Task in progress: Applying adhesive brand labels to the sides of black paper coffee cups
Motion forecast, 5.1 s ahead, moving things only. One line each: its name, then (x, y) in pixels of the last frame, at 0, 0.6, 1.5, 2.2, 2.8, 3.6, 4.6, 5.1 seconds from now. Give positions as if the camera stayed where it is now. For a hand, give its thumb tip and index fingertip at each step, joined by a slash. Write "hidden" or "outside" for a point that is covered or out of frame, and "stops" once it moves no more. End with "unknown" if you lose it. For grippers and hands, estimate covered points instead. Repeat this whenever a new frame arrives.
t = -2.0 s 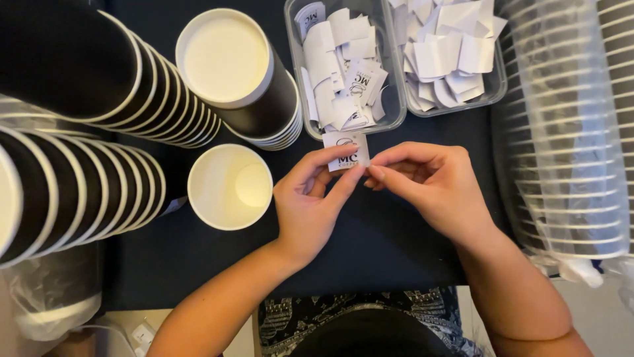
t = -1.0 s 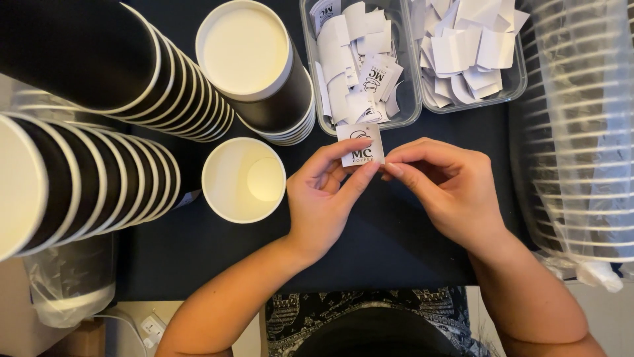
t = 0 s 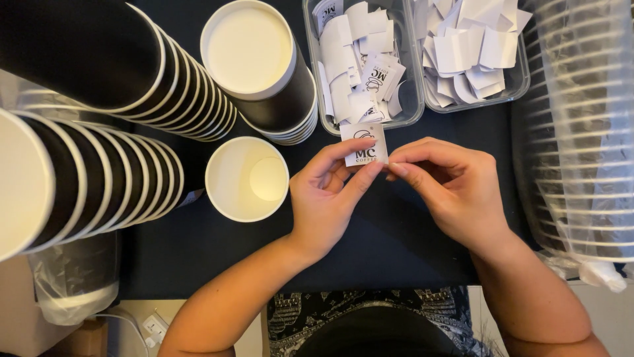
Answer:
white MC logo sticker: (364, 144) (363, 144) (364, 144) (376, 140) (403, 163) hidden hidden hidden
black paper cup: (259, 65) (259, 65) (259, 65) (259, 65) (259, 65) (259, 65) (238, 86) outside
left hand: (379, 166)/(368, 141) (378, 166)/(368, 143) (379, 165)/(369, 142) (362, 157)/(367, 157) (387, 195)/(386, 182) (361, 184)/(348, 154) (306, 112)/(204, 91) (334, 121)/(218, 107)
right hand: (391, 164)/(385, 167) (392, 165)/(386, 167) (393, 164)/(387, 166) (416, 155)/(414, 157) (484, 102)/(461, 121) (270, 137)/(312, 9) (193, 117)/outside outside

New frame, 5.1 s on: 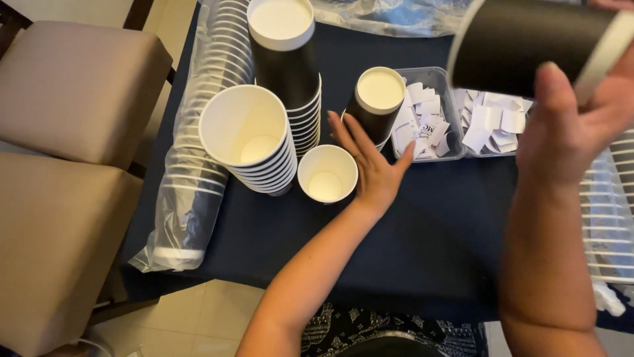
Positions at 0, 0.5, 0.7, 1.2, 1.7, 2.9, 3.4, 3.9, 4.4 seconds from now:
white MC logo sticker: hidden (518, 209) (517, 172) (519, 163) (479, 190) (452, 192) (452, 192) (444, 181) (426, 172)
black paper cup: (540, 48) (446, 152) (428, 161) (440, 172) (444, 179) (434, 190) (434, 191) (431, 187) (418, 185)
left hand: (414, 142)/(348, 118) (433, 175)/(433, 145) (439, 183)/(420, 135) (455, 186)/(440, 145) (462, 196)/(438, 156) (441, 169)/(422, 147) (451, 179)/(429, 155) (424, 157)/(430, 153) (399, 154)/(423, 156)
right hand: (549, 68)/(594, 13) (432, 188)/(510, 182) (429, 199)/(475, 164) (541, 152)/(519, 159) (495, 169)/(493, 183) (456, 179)/(471, 190) (453, 178)/(473, 191) (525, 151)/(519, 158) (450, 236)/(440, 174)

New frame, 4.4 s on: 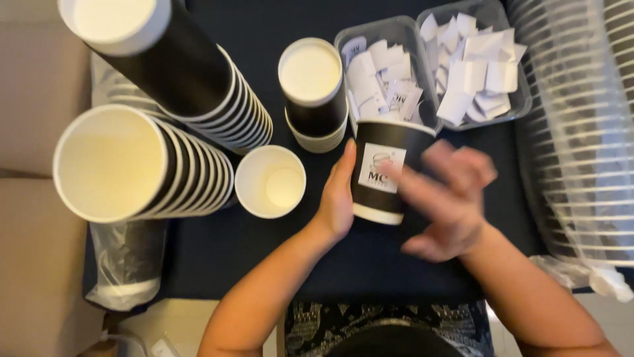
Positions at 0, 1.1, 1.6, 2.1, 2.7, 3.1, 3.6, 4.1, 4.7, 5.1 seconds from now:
white MC logo sticker: (381, 168) (406, 185) (427, 174) hidden hidden hidden hidden hidden hidden hidden
black paper cup: (388, 171) (399, 177) (462, 128) (279, 166) (267, 180) stops
white MC logo sticker: hidden hidden hidden hidden hidden (410, 88) (381, 156) (396, 156) (392, 167) (392, 167)
left hand: (351, 146)/(383, 142) (360, 161)/(368, 133) (368, 168)/(361, 125) (400, 188)/(401, 169) (390, 183)/(403, 168) (388, 179)/(402, 161) (388, 164)/(385, 145) (394, 167)/(406, 157) (408, 182)/(401, 167) (407, 185)/(401, 164)
right hand: (408, 250)/(395, 171) (429, 193)/(449, 141) (444, 159)/(535, 87) (241, 255)/(248, 146) (403, 103)/(395, 97) (406, 86)/(408, 84) (398, 156)/(404, 147) (414, 168)/(409, 164) (420, 180)/(420, 182) (421, 183)/(420, 185)

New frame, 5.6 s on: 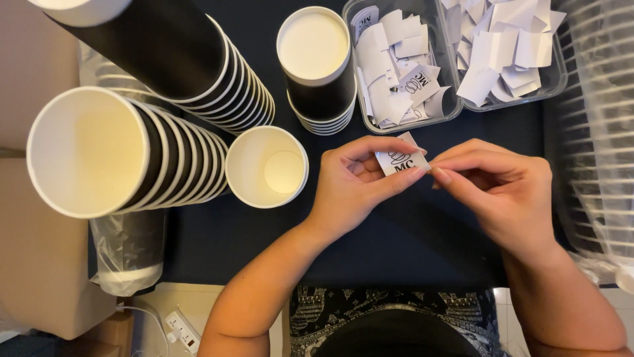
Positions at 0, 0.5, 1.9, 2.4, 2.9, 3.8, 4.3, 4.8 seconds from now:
white MC logo sticker: (402, 156) (402, 155) (410, 134) (404, 135) (405, 70) outside (374, 145) (393, 247)
black paper cup: (317, 61) (317, 61) (317, 61) (317, 61) (317, 61) (320, 75) (525, 3) (402, 129)
left hand: (418, 176)/(413, 153) (418, 177)/(414, 151) (386, 149)/(389, 146) (394, 168)/(387, 156) (379, 163)/(341, 144) (346, 112)/(277, 76) (423, 188)/(369, 145) (385, 140)/(407, 123)
right hand: (434, 174)/(431, 176) (433, 175)/(433, 175) (540, 74)/(564, 49) (428, 141)/(422, 145) (426, 74)/(431, 77) (295, 118)/outside (501, 103)/outside (400, 197)/(402, 248)

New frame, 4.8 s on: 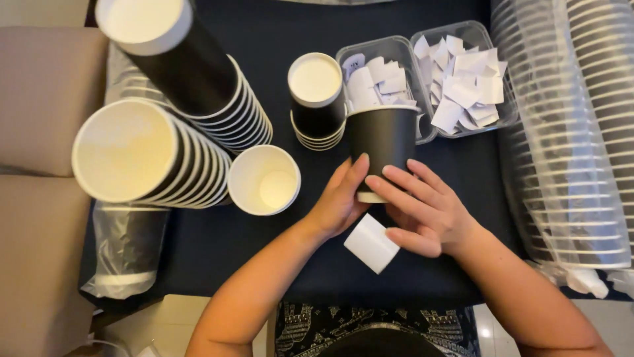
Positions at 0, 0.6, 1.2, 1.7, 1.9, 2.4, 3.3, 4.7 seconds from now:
white MC logo sticker: (372, 243) (442, 180) (416, 188) (412, 188) (415, 189) (398, 181) (410, 196) hidden
black paper cup: (382, 151) (404, 167) (403, 178) (403, 179) (407, 182) (397, 180) (405, 178) (259, 177)
left hand: (368, 157)/(386, 145) (381, 170)/(398, 149) (393, 187)/(393, 146) (397, 183)/(392, 148) (398, 182)/(392, 147) (367, 161)/(390, 150) (378, 180)/(374, 141) (346, 166)/(315, 148)
right hand: (379, 203)/(379, 240) (450, 165)/(455, 171) (423, 177)/(437, 187) (421, 179)/(436, 188) (416, 170)/(445, 180) (392, 202)/(450, 212) (445, 199)/(476, 142) (277, 121)/(284, 65)

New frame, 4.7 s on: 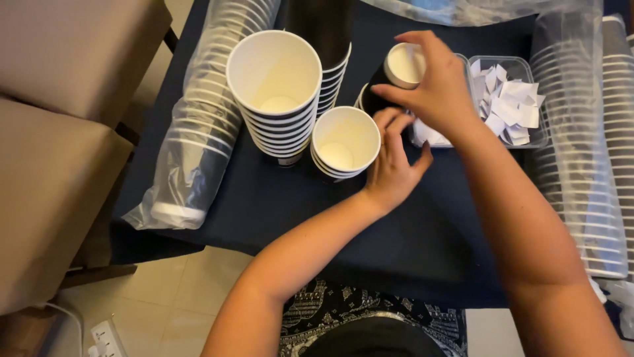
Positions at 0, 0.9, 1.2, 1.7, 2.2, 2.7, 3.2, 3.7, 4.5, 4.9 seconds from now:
black paper cup: (394, 79) (438, 102) (453, 111) (475, 180) stops
white MC logo sticker: (450, 117) (450, 117) (449, 118) (447, 120) (461, 115) (445, 134) stops
left hand: (425, 141)/(409, 117) (431, 120)/(369, 73) (459, 158)/(403, 88) (471, 211)/(478, 145) (456, 144)/(464, 125) (456, 145)/(449, 132) stops

